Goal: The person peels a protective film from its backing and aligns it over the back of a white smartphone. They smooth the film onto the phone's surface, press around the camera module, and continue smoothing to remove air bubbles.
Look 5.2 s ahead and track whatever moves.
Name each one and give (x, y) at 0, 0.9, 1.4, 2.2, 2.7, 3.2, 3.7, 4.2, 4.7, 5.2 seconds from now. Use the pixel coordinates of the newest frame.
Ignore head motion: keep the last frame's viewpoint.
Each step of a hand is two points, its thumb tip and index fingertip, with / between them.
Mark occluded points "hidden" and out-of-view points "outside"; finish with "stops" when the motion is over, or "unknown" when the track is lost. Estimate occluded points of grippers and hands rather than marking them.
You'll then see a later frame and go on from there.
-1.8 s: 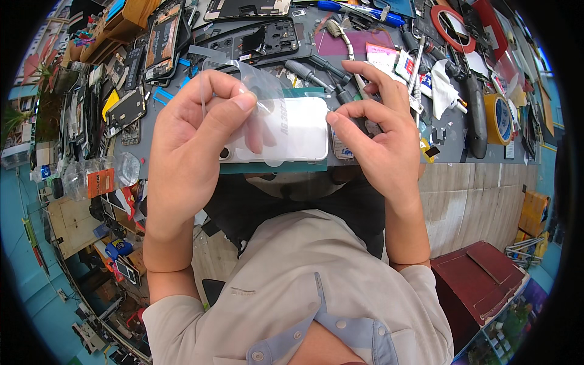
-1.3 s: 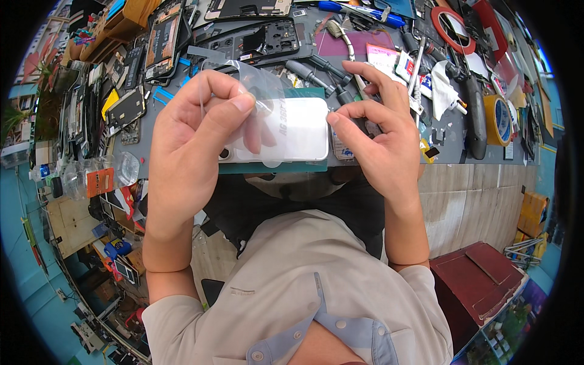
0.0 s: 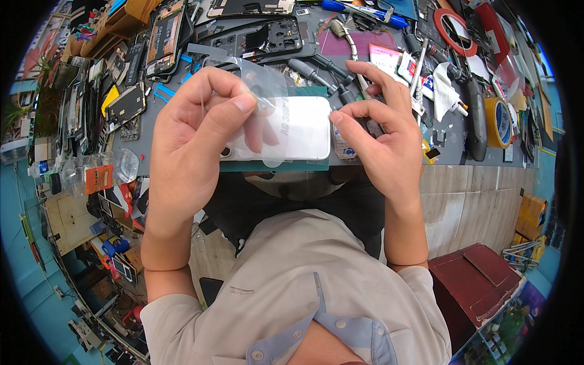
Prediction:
left hand: (243, 98)/(249, 102) (242, 98)/(247, 102) (243, 97)/(249, 101) (237, 93)/(245, 95) (239, 99)/(241, 103) (240, 108)/(241, 111) (235, 113)/(239, 115) stops

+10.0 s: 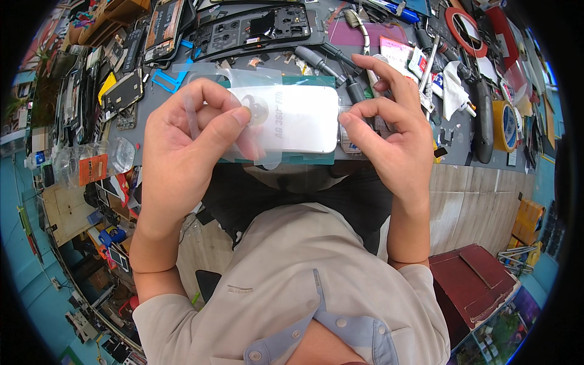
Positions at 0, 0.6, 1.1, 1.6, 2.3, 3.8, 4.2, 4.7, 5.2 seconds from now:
left hand: (240, 108)/(239, 111) (239, 110)/(236, 111) (240, 112)/(236, 113) (241, 111)/(235, 114) (243, 118)/(238, 121) (234, 110)/(223, 119) (237, 113)/(219, 126) (234, 115)/(212, 122) (212, 106)/(206, 109)

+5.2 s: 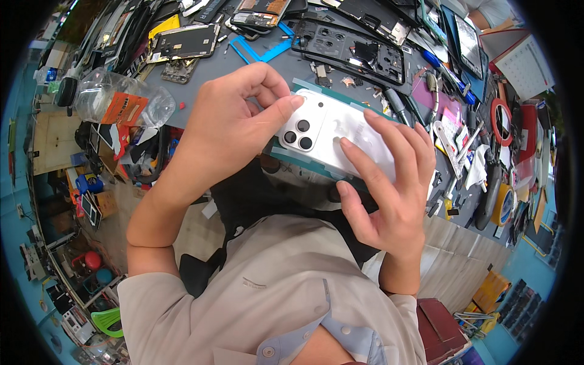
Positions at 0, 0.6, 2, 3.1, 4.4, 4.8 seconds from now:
right hand: (350, 188)/(350, 146) (332, 187)/(328, 142) (330, 182)/(340, 131) (328, 160)/(336, 107) (329, 172)/(342, 122) (337, 165)/(353, 113)

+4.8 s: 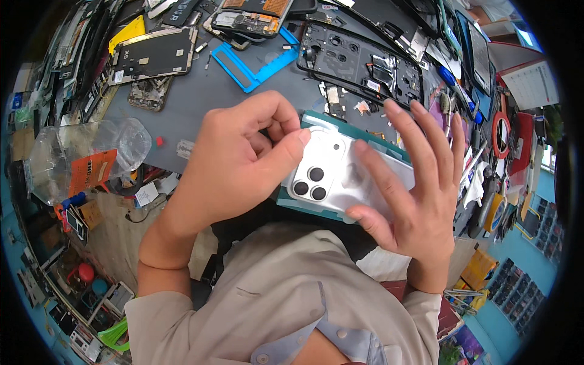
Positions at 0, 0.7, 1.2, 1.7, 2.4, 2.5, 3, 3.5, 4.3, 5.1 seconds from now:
left hand: (299, 138)/(290, 139) (301, 129)/(291, 134) (301, 130)/(293, 137) (301, 130)/(292, 137) (303, 148)/(294, 147) (305, 149)/(296, 147) (300, 139)/(292, 140) (298, 141)/(289, 143) (291, 189)/(272, 188) (293, 185)/(277, 177)
right hand: (350, 209)/(367, 145) (331, 243)/(331, 199) (346, 238)/(350, 196) (344, 214)/(348, 166) (373, 189)/(391, 158) (370, 178)/(386, 144) (359, 157)/(362, 125) (341, 171)/(358, 123) (340, 173)/(355, 121) (341, 169)/(353, 115)

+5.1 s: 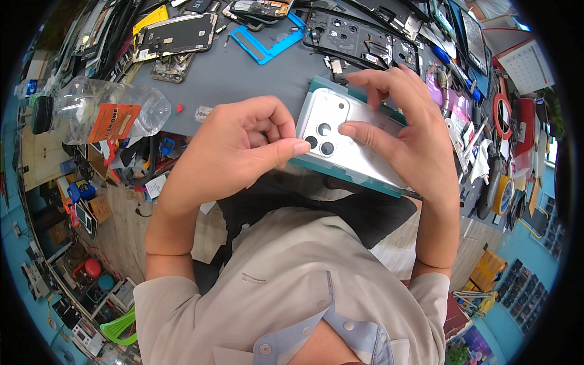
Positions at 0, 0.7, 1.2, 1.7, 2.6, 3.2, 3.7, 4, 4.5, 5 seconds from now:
transparent protective film: (361, 140) (360, 138) (358, 138) (355, 139) (355, 138) (361, 138) (399, 153) (401, 157) (395, 148) (396, 139)
left hand: (303, 147)/(288, 140) (298, 153)/(308, 105) (301, 159)/(310, 111) (303, 161)/(310, 106) (297, 157)/(307, 90) (308, 115)/(308, 54) (377, 116)/(377, 14) (413, 127)/(428, 18) (383, 182)/(371, 120) (385, 156)/(380, 116)
right hand: (348, 134)/(355, 82) (351, 134)/(358, 89) (359, 141)/(348, 107) (362, 143)/(355, 106) (366, 139)/(360, 101) (448, 189)/(459, 177) (429, 180)/(447, 161) (397, 135)/(400, 95) (404, 137)/(403, 115) (415, 127)/(413, 103)

